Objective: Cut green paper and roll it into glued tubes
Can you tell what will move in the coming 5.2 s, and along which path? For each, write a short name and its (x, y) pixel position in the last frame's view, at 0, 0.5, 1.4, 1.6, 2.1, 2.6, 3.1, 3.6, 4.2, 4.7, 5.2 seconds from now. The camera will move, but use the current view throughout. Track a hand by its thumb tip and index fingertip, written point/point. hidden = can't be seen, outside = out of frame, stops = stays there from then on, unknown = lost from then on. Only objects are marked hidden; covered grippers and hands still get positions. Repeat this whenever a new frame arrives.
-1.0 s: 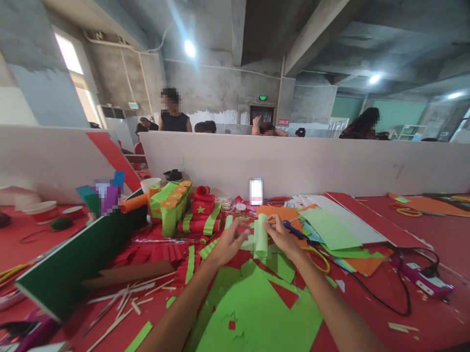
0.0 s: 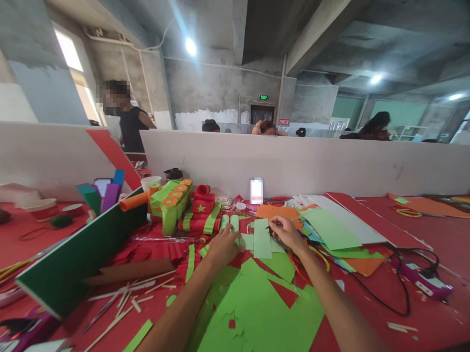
left hand: (239, 248)/(241, 237) (235, 238)/(238, 233) (238, 236)/(241, 235) (238, 235)/(241, 235) (238, 234)/(241, 234) (239, 234)/(241, 233) (239, 234)/(241, 234) (239, 235)/(241, 235) (233, 236)/(233, 230) stops
right hand: (269, 223)/(270, 227) (300, 221)/(298, 217) (320, 230)/(313, 220) (322, 226)/(315, 221) (328, 256)/(324, 248) (333, 240)/(344, 248) (333, 238)/(338, 248) (329, 245)/(336, 251) (337, 235)/(339, 241) (332, 253)/(333, 254) (344, 240)/(341, 239)

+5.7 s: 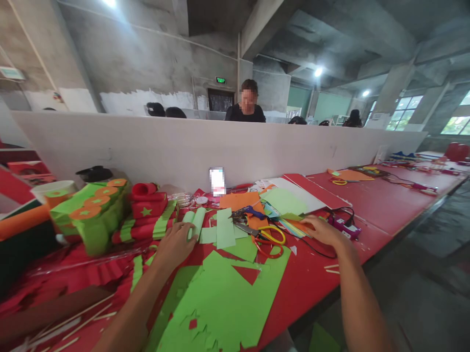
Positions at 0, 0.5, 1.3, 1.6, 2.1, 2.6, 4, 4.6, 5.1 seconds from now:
large light green paper sheet: (292, 213) (291, 211) (291, 211) (290, 208) (311, 207) (248, 196) (202, 216) (225, 262) (216, 270)
left hand: (194, 235)/(193, 229) (194, 235)/(194, 229) (195, 235)/(194, 229) (195, 236)/(195, 228) (194, 236)/(194, 229) (200, 227)/(203, 223) (178, 213)/(172, 207) (202, 230)/(203, 216) (198, 223)/(201, 221)
right hand: (305, 231)/(298, 224) (311, 228)/(303, 223) (304, 228)/(301, 229) (305, 218)/(304, 219) (294, 180)/(297, 182) (275, 151)/(278, 149) (240, 209)/(238, 196) (239, 207)/(238, 194) (255, 199)/(255, 196)

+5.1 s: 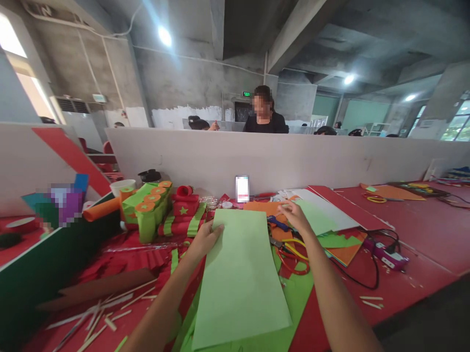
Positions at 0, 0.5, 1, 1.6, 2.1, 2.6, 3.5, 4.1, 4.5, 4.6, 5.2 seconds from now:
large light green paper sheet: (241, 274) (242, 275) (241, 274) (242, 274) (242, 275) (243, 277) (237, 287) (242, 275) (245, 271) stops
small light green paper rectangle: (308, 209) (308, 209) (308, 209) (300, 209) (299, 205) (289, 222) (248, 236) (239, 230) stops
right hand: (280, 209)/(279, 206) (298, 222)/(299, 213) (297, 218)/(299, 210) (304, 217)/(301, 217) (311, 196)/(307, 194) (282, 208)/(277, 207) (259, 215)/(259, 213) (263, 216)/(263, 209) stops

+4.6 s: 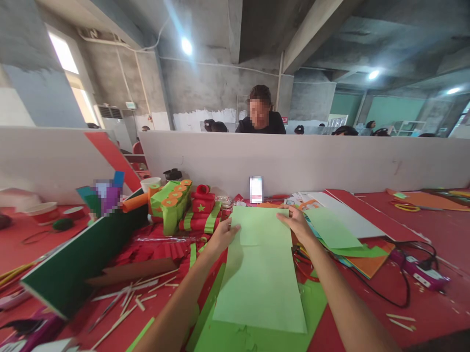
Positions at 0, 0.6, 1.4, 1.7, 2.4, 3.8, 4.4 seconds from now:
large light green paper sheet: (260, 271) (261, 270) (264, 268) (266, 273) (268, 276) (275, 278) (274, 281)
small light green paper rectangle: (260, 227) (260, 227) (258, 229) (257, 229) (258, 232) (261, 232) (257, 241)
right hand: (277, 215)/(279, 209) (277, 214)/(279, 208) (274, 216)/(275, 217) (272, 218)/(271, 205) (273, 221)/(269, 212) (273, 218)/(267, 209) (270, 222)/(265, 217)

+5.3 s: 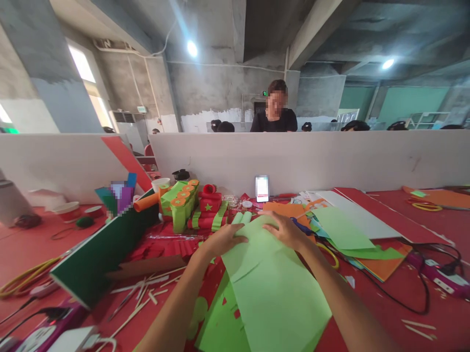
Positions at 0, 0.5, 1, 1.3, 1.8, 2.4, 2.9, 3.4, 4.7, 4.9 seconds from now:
large light green paper sheet: (275, 285) (271, 234) (252, 194) (261, 199) (269, 193) (267, 194) (264, 197) (264, 200) (259, 199) (256, 197)
small light green paper rectangle: (250, 249) (242, 222) (226, 206) (236, 208) (238, 205) (239, 207) (239, 209) (240, 208) (237, 206) (234, 204)
left hand: (249, 241)/(248, 236) (240, 221)/(238, 219) (228, 210)/(224, 207) (234, 212)/(231, 208) (243, 216)/(243, 213) (248, 220)/(247, 214) (247, 220)/(247, 217) (250, 222)/(250, 223) (245, 220)/(245, 222) (243, 218)/(243, 221)
right hand: (265, 228)/(259, 213) (300, 203)/(297, 200) (283, 234)/(262, 224) (255, 223)/(253, 226) unknown

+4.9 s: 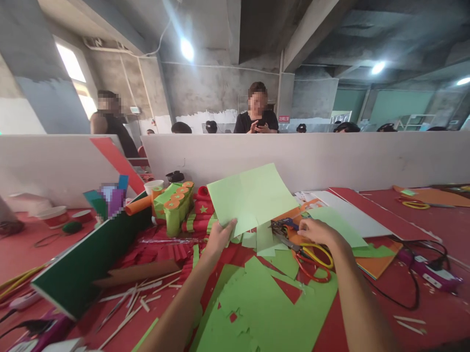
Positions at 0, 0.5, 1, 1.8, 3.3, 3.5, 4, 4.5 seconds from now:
large light green paper sheet: (252, 198) (239, 192) (236, 191) (232, 189) (240, 192) stops
small light green paper rectangle: (229, 206) (216, 202) (213, 200) (211, 198) (220, 202) stops
red-orange handled scissors: (303, 262) (303, 257) (303, 254) (276, 237) (265, 234) stops
left hand: (238, 220)/(239, 223) (230, 216)/(229, 214) (228, 216)/(228, 213) (225, 216)/(226, 214) (229, 216)/(230, 217) stops
right hand: (299, 234)/(302, 235) (309, 264)/(305, 246) (310, 260)/(301, 243) (272, 237)/(273, 243) (258, 234)/(264, 240) (259, 231)/(265, 240) (256, 234)/(261, 239) (258, 229)/(263, 237)

